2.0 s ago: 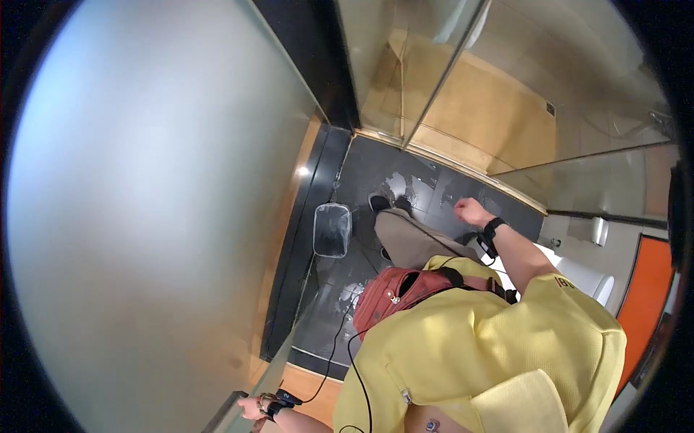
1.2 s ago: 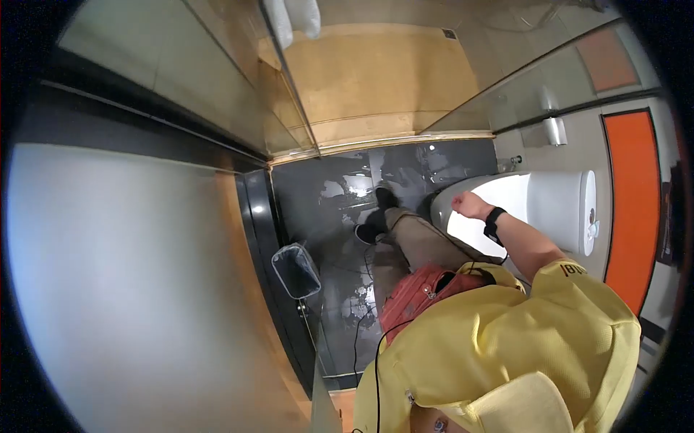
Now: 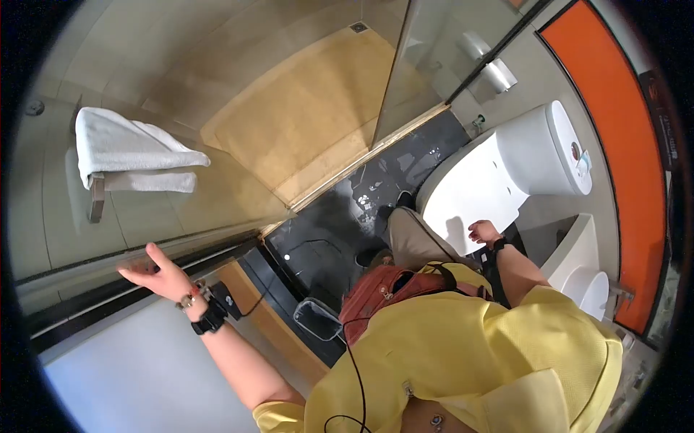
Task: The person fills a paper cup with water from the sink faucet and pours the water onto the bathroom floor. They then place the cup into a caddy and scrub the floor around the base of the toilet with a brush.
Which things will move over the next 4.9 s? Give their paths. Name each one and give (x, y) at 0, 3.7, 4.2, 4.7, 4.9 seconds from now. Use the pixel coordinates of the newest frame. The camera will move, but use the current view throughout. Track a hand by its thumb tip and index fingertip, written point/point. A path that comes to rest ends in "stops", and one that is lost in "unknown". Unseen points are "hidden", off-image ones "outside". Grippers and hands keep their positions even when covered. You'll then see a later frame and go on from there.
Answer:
glass shower door: (163, 200) hidden hidden hidden (161, 170)

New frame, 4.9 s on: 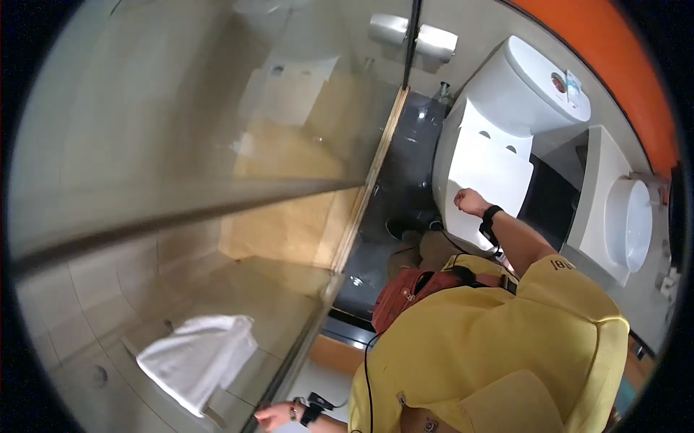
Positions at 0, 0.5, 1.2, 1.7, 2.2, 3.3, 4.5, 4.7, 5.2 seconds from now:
glass shower door: (222, 346) (233, 366) (225, 366) (234, 361) (243, 343) (280, 334) (280, 334) (280, 334) hidden
left hand: (255, 414)/(258, 416) (252, 412)/(257, 413) (254, 412)/(257, 412) (253, 410)/(256, 411) (248, 404)/(249, 413) (353, 372)/(347, 376) (501, 378)/(499, 376) (503, 375)/(501, 375) (530, 375)/(531, 377)
right hand: (459, 202)/(458, 204) (485, 230)/(485, 232) (444, 274)/(443, 276) (448, 290)/(449, 291) (483, 290)/(482, 292) (540, 311)/(539, 310) (569, 355)/(572, 353) (570, 354)/(572, 352) (555, 309)/(561, 306)

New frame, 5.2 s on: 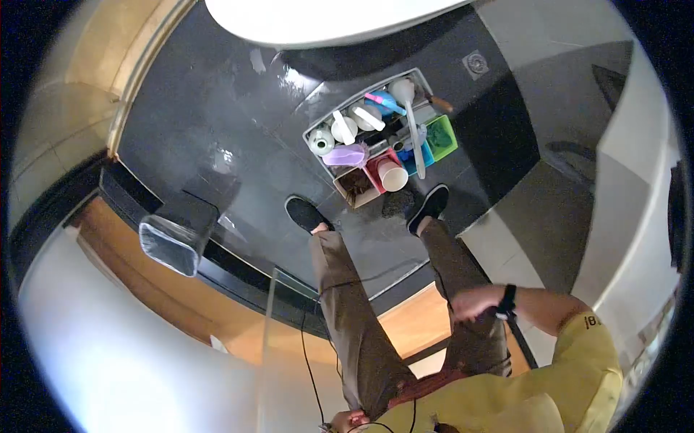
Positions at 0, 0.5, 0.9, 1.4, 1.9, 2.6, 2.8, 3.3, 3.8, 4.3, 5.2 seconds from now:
steel wool scrubber: (398, 204) (394, 205) (393, 200) (348, 182) (223, 168) stops
wooden-handled brush: (438, 103) (438, 103) (438, 103) (438, 103) (438, 103) (438, 103) (438, 103) (438, 103) (340, 76) (380, 69) (328, 48)
left hand: (356, 414)/(359, 415) (365, 272)/(363, 271) (349, 272)/(339, 262) (342, 272)/(334, 264) (354, 317)/(351, 314) (377, 324)/(369, 323) (376, 314)/(366, 310) (353, 299)/(343, 298) (308, 282)/(293, 269) (305, 273)/(290, 263) (292, 211)/(268, 189)
right hand: (453, 320)/(466, 321) (406, 203)/(408, 198) (402, 236)/(402, 217) (359, 194)/(356, 182) (431, 156)/(436, 153) (450, 144)/(449, 142) (430, 142)/(428, 142) (330, 126)/(342, 119) (302, 91)/(315, 91) (363, 69)/(360, 70) (324, 69)/(319, 58)

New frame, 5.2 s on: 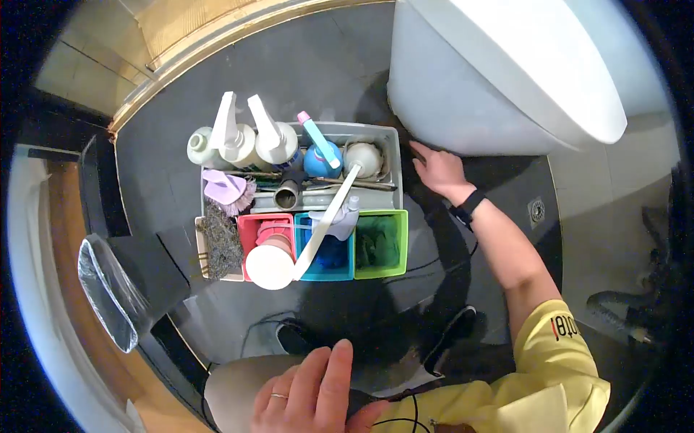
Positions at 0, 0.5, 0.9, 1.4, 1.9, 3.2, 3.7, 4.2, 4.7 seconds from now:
wooden-handled brush: (408, 144) (413, 157) (419, 161) (414, 154) (427, 173) (468, 193) (432, 162) (464, 175) (496, 174)
left hand: (371, 398)/(336, 345) (375, 392)/(327, 342) (371, 389)/(340, 323) (375, 390)/(350, 326) (384, 390)/(350, 327) (379, 398)/(350, 339) (411, 382)/(385, 323) (438, 377)/(424, 335) (442, 386)/(420, 360)
right hand: (418, 163)/(415, 146) (424, 172)/(423, 157) (429, 179)/(428, 161) (428, 175)/(426, 157) (439, 187)/(438, 169) (472, 202)/(479, 193) (455, 183)/(447, 165) (480, 190)/(474, 174) (513, 183)/(506, 171)

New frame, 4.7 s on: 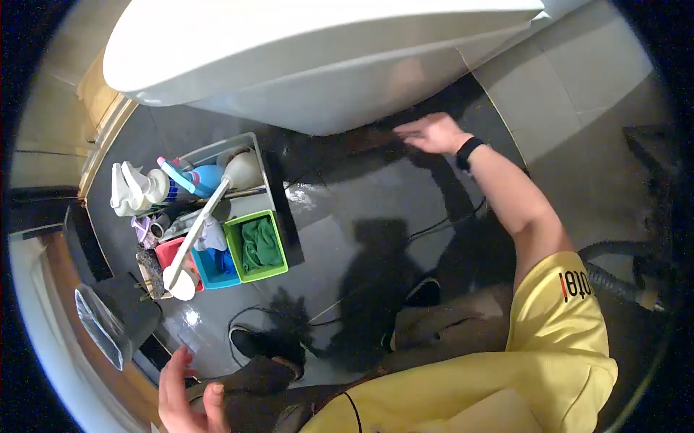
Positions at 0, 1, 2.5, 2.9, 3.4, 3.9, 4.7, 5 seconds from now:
wooden-handled brush: (376, 137) (455, 116) (403, 141) (399, 138) (405, 132) (449, 114) (499, 96) (501, 95)
left hand: (213, 382)/(184, 351) (64, 85)/(63, 76) (120, 35)/(91, 76) unknown
right hand: (413, 140)/(403, 128) (462, 127)/(462, 117) (409, 156)/(413, 158) (407, 152)/(412, 152) (412, 149)/(417, 151) (439, 135)/(443, 138) (500, 107)/(504, 111) (502, 96)/(505, 97)

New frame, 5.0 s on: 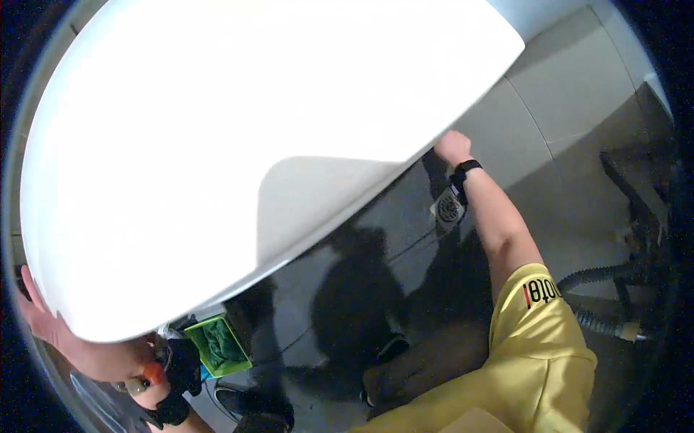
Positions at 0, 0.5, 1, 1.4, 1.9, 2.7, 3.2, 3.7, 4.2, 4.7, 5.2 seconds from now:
wooden-handled brush: (439, 136) (443, 133) (446, 131) (448, 129) (451, 127) (455, 133) (457, 129) (458, 134) (454, 139) stops
left hand: (40, 306)/(32, 264) (51, 324)/(41, 290) (58, 315)/(48, 286) (68, 312)/(58, 300) (67, 317)/(60, 301) (61, 316)/(51, 296) (59, 304)/(61, 289) (63, 316)/(51, 292) (67, 311)/(55, 290) (71, 307)/(57, 287) (73, 308)/(60, 291)
right hand: (439, 137)/(443, 136) (448, 125)/(451, 123) (447, 125)/(454, 125) (445, 124)/(451, 121) (452, 133)/(454, 132) (455, 134)/(456, 131) (457, 135)/(457, 132) (456, 135)/(457, 132) (459, 146)/(457, 138) stops

